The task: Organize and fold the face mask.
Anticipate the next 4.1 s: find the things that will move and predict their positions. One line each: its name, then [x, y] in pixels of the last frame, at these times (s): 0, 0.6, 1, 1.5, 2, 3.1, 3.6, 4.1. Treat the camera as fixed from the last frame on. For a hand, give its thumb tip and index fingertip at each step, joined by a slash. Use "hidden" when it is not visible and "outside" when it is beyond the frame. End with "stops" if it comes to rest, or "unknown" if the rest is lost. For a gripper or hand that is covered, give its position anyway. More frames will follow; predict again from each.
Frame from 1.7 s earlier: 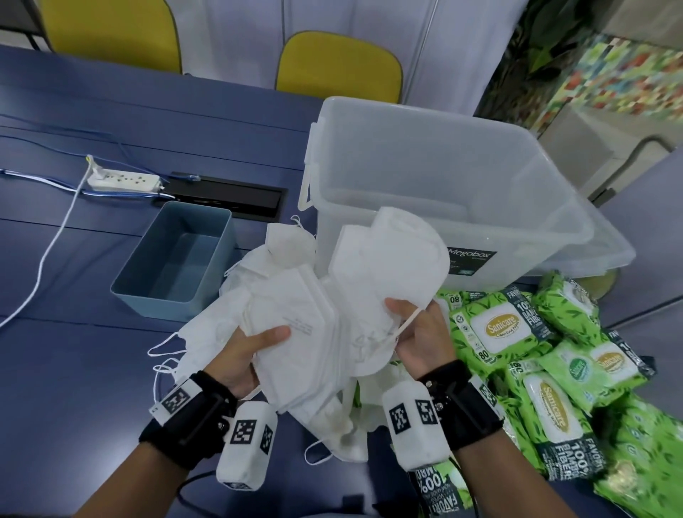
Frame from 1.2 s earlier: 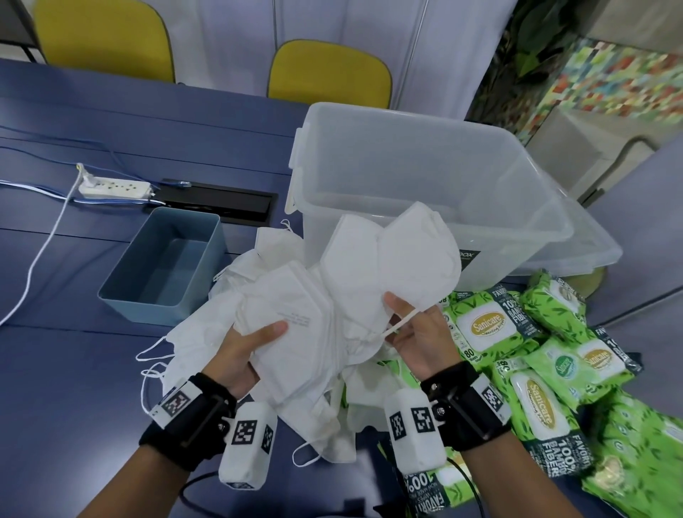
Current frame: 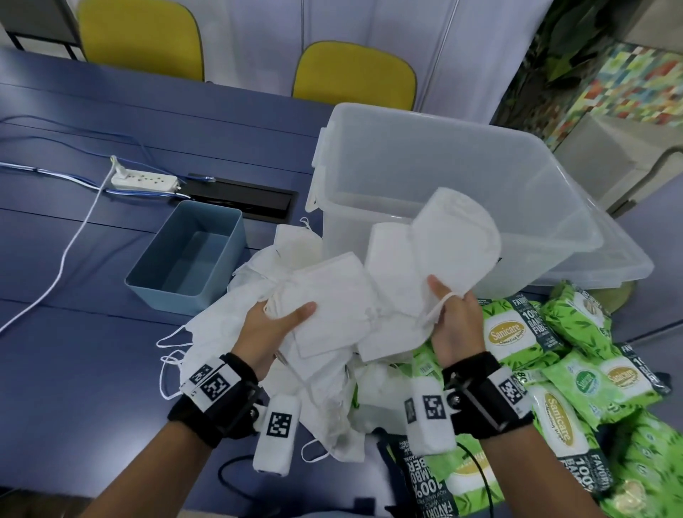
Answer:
stack of white folded face masks: [323, 308] [304, 313] [336, 323] [328, 319] [339, 321] [339, 327] [337, 312] [315, 304]
fanned bunch of white face masks: [427, 267] [433, 272] [419, 258] [414, 264] [404, 261] [378, 274] [398, 286] [439, 282]
left hand: [316, 305]/[305, 292] [302, 297]/[278, 292] [320, 293]/[322, 284] [321, 309]/[307, 290] [349, 298]/[323, 279] [339, 310]/[315, 284] [325, 295]/[313, 283] [304, 287]/[292, 274]
right hand: [425, 283]/[432, 267] [433, 278]/[437, 263] [409, 277]/[430, 261] [402, 285]/[409, 276] [388, 294]/[407, 280] [374, 284]/[382, 277] [401, 291]/[412, 278] [444, 284]/[479, 270]

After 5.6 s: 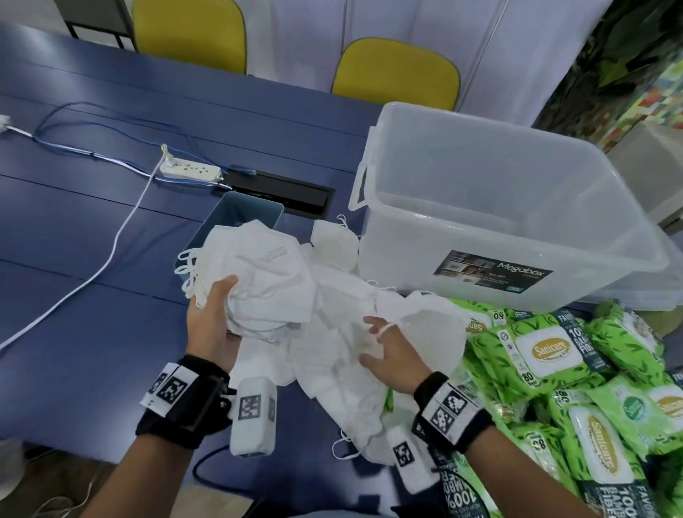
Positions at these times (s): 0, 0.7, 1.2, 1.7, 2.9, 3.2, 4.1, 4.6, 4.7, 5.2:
stack of white folded face masks: [256, 278] [363, 308] [332, 317] [333, 318] [329, 316] [328, 322] [284, 376] [290, 391] [291, 390] [292, 385]
left hand: [238, 275]/[240, 267] [341, 300]/[341, 280] [340, 346]/[320, 270] [343, 340]/[338, 269] [324, 342]/[311, 284] [321, 356]/[302, 284] [281, 401]/[259, 365] [291, 425]/[253, 355] [298, 426]/[257, 353] [295, 411]/[268, 357]
right hand: [359, 353]/[364, 322] [370, 313]/[398, 280] [326, 354]/[345, 296] [326, 338]/[336, 312] [338, 337]/[339, 294] [340, 358]/[354, 299] [300, 395]/[296, 356] [310, 422]/[303, 346] [309, 418]/[303, 344] [292, 416]/[302, 333]

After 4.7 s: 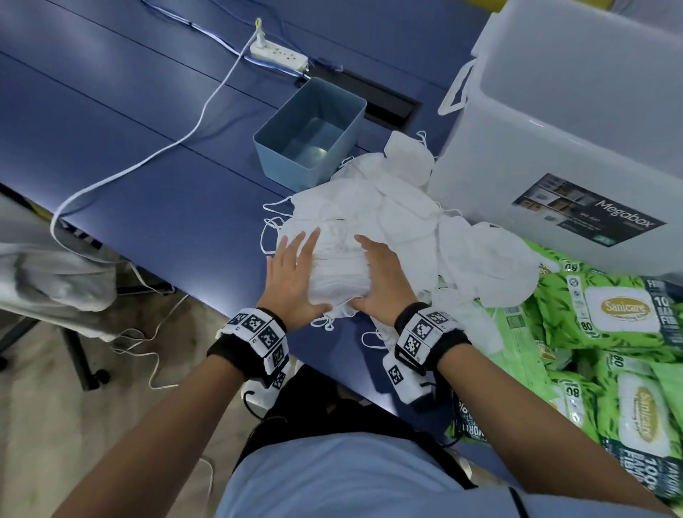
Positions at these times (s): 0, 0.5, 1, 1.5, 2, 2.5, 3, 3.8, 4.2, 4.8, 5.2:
stack of white folded face masks: [338, 273] [341, 267] [342, 274] [347, 271] [346, 273] [337, 267] [341, 263] [368, 205] [356, 214] [370, 219] [373, 199]
left hand: [338, 305]/[315, 232] [339, 290]/[324, 239] [329, 298]/[320, 236] [328, 296]/[320, 236] [329, 298]/[322, 241] [333, 295]/[324, 236] [344, 288]/[332, 220] [369, 201]/[354, 183] [362, 200]/[352, 189] [361, 189]/[358, 186] [380, 195]/[362, 176]
right hand: [349, 303]/[359, 237] [336, 293]/[362, 222] [365, 283]/[368, 278] [390, 274]/[388, 271] [379, 287]/[387, 249] [331, 309]/[313, 269] [347, 291]/[349, 239] [360, 214]/[367, 201] [357, 198]/[396, 169] [484, 183]/[486, 178] [414, 211]/[428, 211]

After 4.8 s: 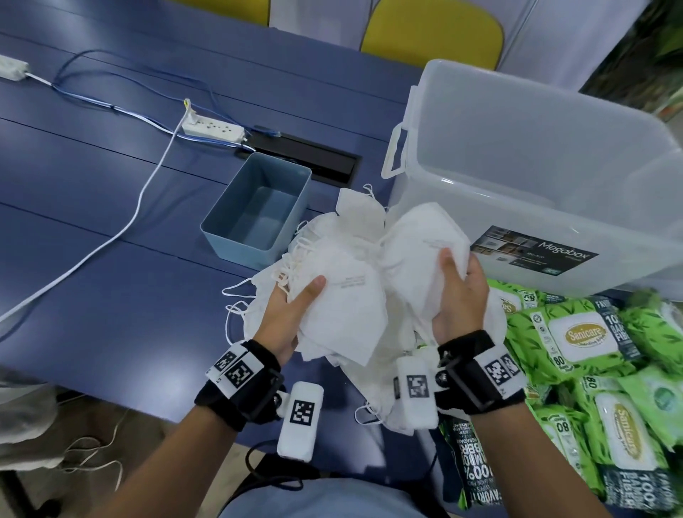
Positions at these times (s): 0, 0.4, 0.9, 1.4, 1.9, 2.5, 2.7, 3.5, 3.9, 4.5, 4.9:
stack of white folded face masks: [339, 301] [339, 280] [364, 288] [367, 296] [362, 277] [381, 300] [384, 304] [359, 304] [342, 318] [294, 350] [303, 337]
left hand: [326, 278]/[320, 266] [344, 276]/[322, 255] [360, 274]/[347, 258] [359, 292]/[345, 264] [366, 284]/[341, 254] [394, 299]/[367, 270] [402, 317]/[370, 275] [365, 347]/[331, 273] [351, 345]/[324, 298] [292, 367]/[276, 320] [299, 364]/[272, 308]
right hand: [440, 249]/[441, 244] [382, 290]/[394, 286] [426, 291]/[423, 279] [449, 281]/[464, 273] [480, 311]/[462, 287] [471, 287]/[459, 285] [450, 291]/[439, 281] [361, 337]/[378, 285] [354, 340]/[356, 307] [312, 364]/[300, 325] [318, 362]/[314, 310]

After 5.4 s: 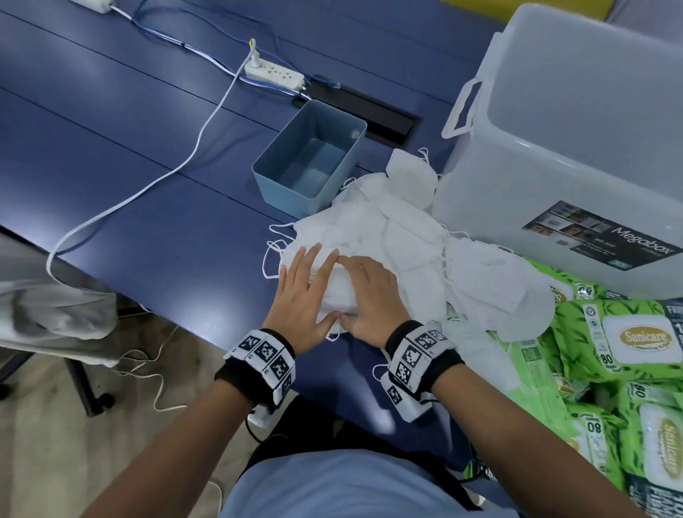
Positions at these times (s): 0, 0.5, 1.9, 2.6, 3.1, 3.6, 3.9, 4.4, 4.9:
stack of white folded face masks: [336, 288] [332, 288] [317, 246] [314, 238] [321, 243] [351, 254] [372, 256] [385, 253] [374, 255]
small bunch of white face masks: hidden hidden [482, 266] [480, 266] [477, 269] [512, 211] [433, 225] [398, 246] hidden
left hand: [344, 310]/[335, 253] [317, 307]/[327, 262] [318, 239]/[316, 231] [311, 222]/[316, 214] [318, 229]/[321, 225] [354, 240]/[351, 231] [372, 234]/[365, 230] [352, 231]/[374, 230] [358, 246]/[373, 240]
right hand: [338, 317]/[339, 261] [343, 315]/[336, 285] [363, 223]/[369, 224] [448, 231]/[449, 234] [493, 274]/[507, 270] [527, 243]/[535, 237] [450, 253]/[466, 253] [424, 258]/[438, 263] [405, 260]/[410, 267]

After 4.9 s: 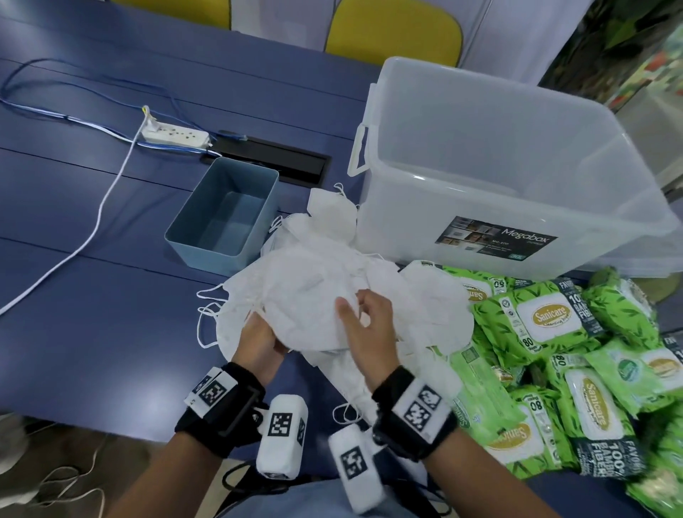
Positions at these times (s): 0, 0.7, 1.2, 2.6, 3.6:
stack of white folded face masks: [307, 301] [221, 332] [160, 339] [257, 295] [288, 277]
small bunch of white face masks: hidden [341, 310] [341, 310] [427, 274] [455, 245]
left hand: [290, 296]/[303, 286] [232, 326]/[242, 316] [153, 334]/[164, 323] [260, 289]/[264, 281] [295, 272]/[288, 263]
right hand: [338, 300]/[343, 305] [245, 335]/[253, 317] [310, 356]/[318, 301] [450, 289]/[458, 289] [478, 261]/[479, 252]

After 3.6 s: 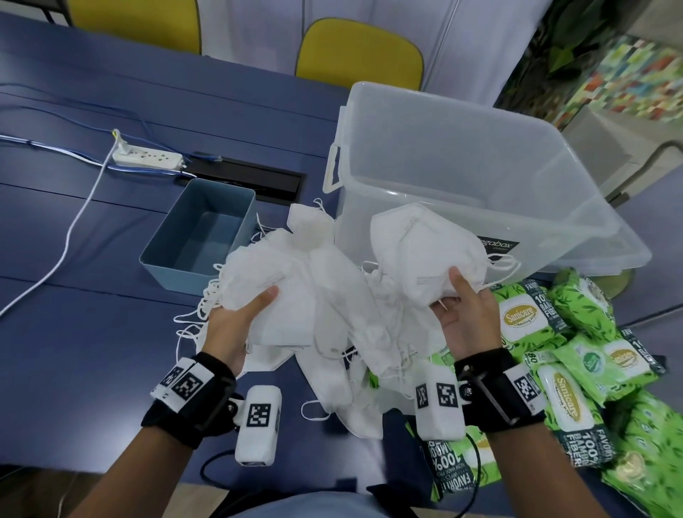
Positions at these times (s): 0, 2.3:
stack of white folded face masks: [269, 294] [360, 341]
small bunch of white face masks: [427, 254] [398, 313]
left hand: [276, 289]/[269, 280] [346, 299]/[334, 304]
right hand: [449, 268]/[449, 260] [367, 290]/[396, 269]

